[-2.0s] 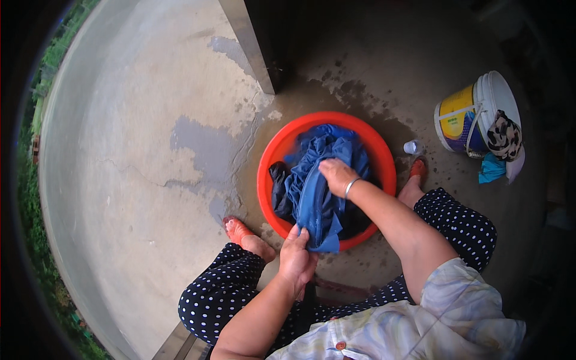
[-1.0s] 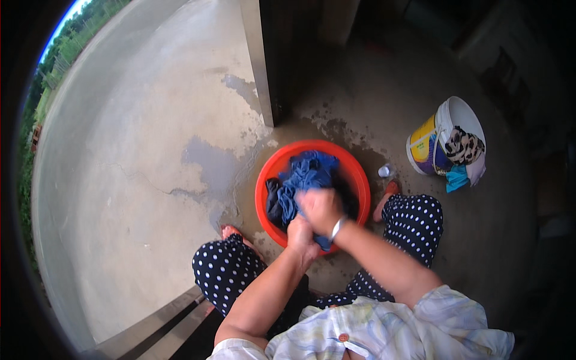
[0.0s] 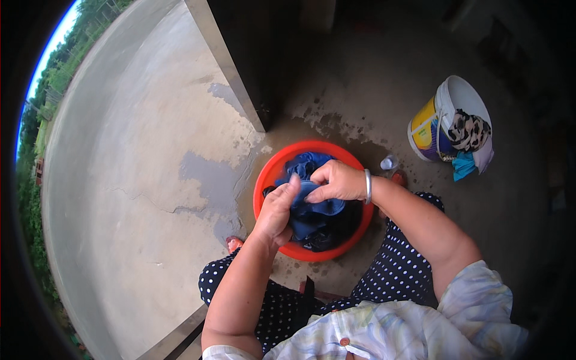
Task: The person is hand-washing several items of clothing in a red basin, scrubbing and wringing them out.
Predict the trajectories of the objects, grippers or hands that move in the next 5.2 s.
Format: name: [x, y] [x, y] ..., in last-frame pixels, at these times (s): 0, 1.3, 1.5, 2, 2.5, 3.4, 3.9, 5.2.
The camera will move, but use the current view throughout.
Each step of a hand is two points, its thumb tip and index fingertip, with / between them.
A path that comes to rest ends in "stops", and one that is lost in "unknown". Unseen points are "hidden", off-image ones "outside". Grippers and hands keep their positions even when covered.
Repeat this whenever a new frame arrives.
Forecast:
blue garment: [312, 192] [307, 190] [311, 184] [310, 179] [309, 174] [302, 188] [310, 178] [296, 188]
left hand: [291, 179]/[305, 185] [290, 183]/[309, 180] [267, 174]/[294, 172] [288, 175]/[295, 181] [285, 176]/[295, 184] [276, 170]/[289, 175] [288, 178]/[300, 178] [259, 178]/[272, 169]
right hand: [311, 202]/[315, 199] [297, 174]/[305, 183] [319, 143]/[316, 164] [317, 164]/[311, 160] [288, 201]/[295, 201] [316, 198]/[312, 191] [286, 202]/[286, 199] [338, 157]/[334, 149]

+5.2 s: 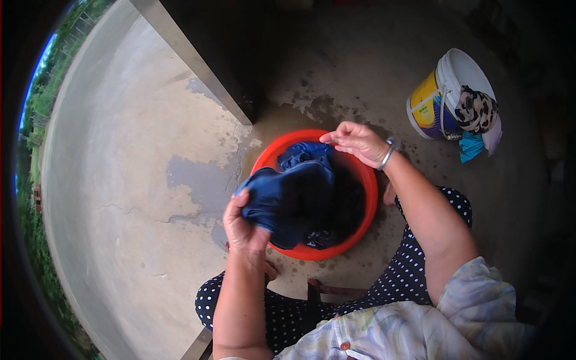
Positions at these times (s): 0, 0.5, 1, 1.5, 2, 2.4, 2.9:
blue garment: [288, 198] [302, 183] [302, 165] [304, 188] [307, 191] [298, 186] [314, 197]
left hand: [243, 194]/[258, 178] [258, 202]/[261, 184] [278, 198]/[285, 188] [292, 181]/[311, 177] [254, 181]/[288, 179] [271, 200]/[265, 193] [296, 178]/[310, 179]
right hand: [333, 152]/[328, 143] [354, 138]/[341, 135] [293, 195]/[292, 188] [292, 182]/[305, 186] [310, 142]/[314, 156] [324, 168]/[323, 163] [289, 172]/[301, 177]

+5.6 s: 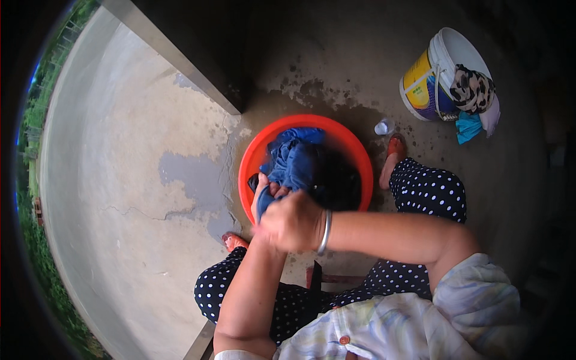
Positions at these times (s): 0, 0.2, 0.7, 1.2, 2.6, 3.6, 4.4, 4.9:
blue garment: [291, 169] [307, 187] [304, 166] [295, 166] [300, 187] [316, 181] [303, 194] [312, 187]
left hand: [259, 181]/[275, 179] [268, 172]/[303, 168] [281, 175]/[284, 170] [273, 173]/[297, 171] [302, 237]/[299, 214] [298, 251]/[295, 230] [271, 227]/[273, 221] [302, 231]/[296, 214]
right hand: [265, 180]/[281, 184] [286, 150]/[298, 162] [311, 127]/[307, 126] [267, 210]/[276, 206] [342, 214]/[337, 213] [368, 139]/[363, 141] [355, 163]/[351, 166] [350, 134]/[351, 134]

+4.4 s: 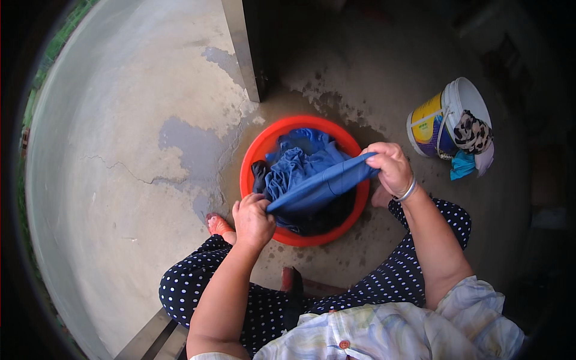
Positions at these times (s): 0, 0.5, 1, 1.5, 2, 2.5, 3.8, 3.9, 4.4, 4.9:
blue garment: [313, 183] [316, 183] [314, 178] [313, 181] [311, 179] [294, 186] [307, 164] [309, 164] [312, 159] [306, 174]
left hand: [268, 212]/[271, 206] [298, 223]/[293, 207] [306, 227]/[300, 208] [292, 219]/[290, 209] [262, 197]/[271, 199] [243, 195]/[251, 196] [280, 165]/[296, 172] [282, 166]/[298, 173] [277, 170]/[293, 171] [300, 170]/[318, 175]
right hand: [371, 162]/[366, 165] [357, 145]/[357, 146] [383, 156]/[384, 156] [383, 152]/[387, 152] [285, 200]/[288, 202] [318, 203]/[310, 193] [287, 190]/[298, 188] [289, 188]/[300, 187] [301, 180]/[298, 167] [305, 168]/[313, 176]

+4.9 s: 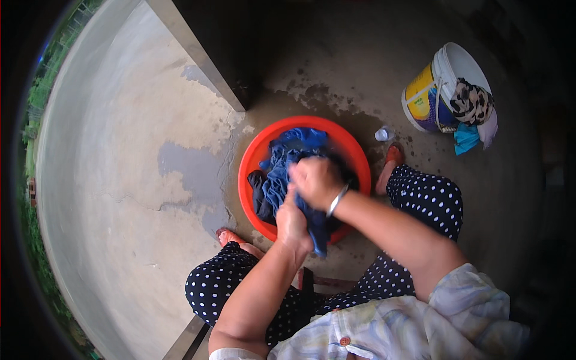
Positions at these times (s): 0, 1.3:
right hand: [286, 179]/[298, 185] [279, 201]/[288, 198]

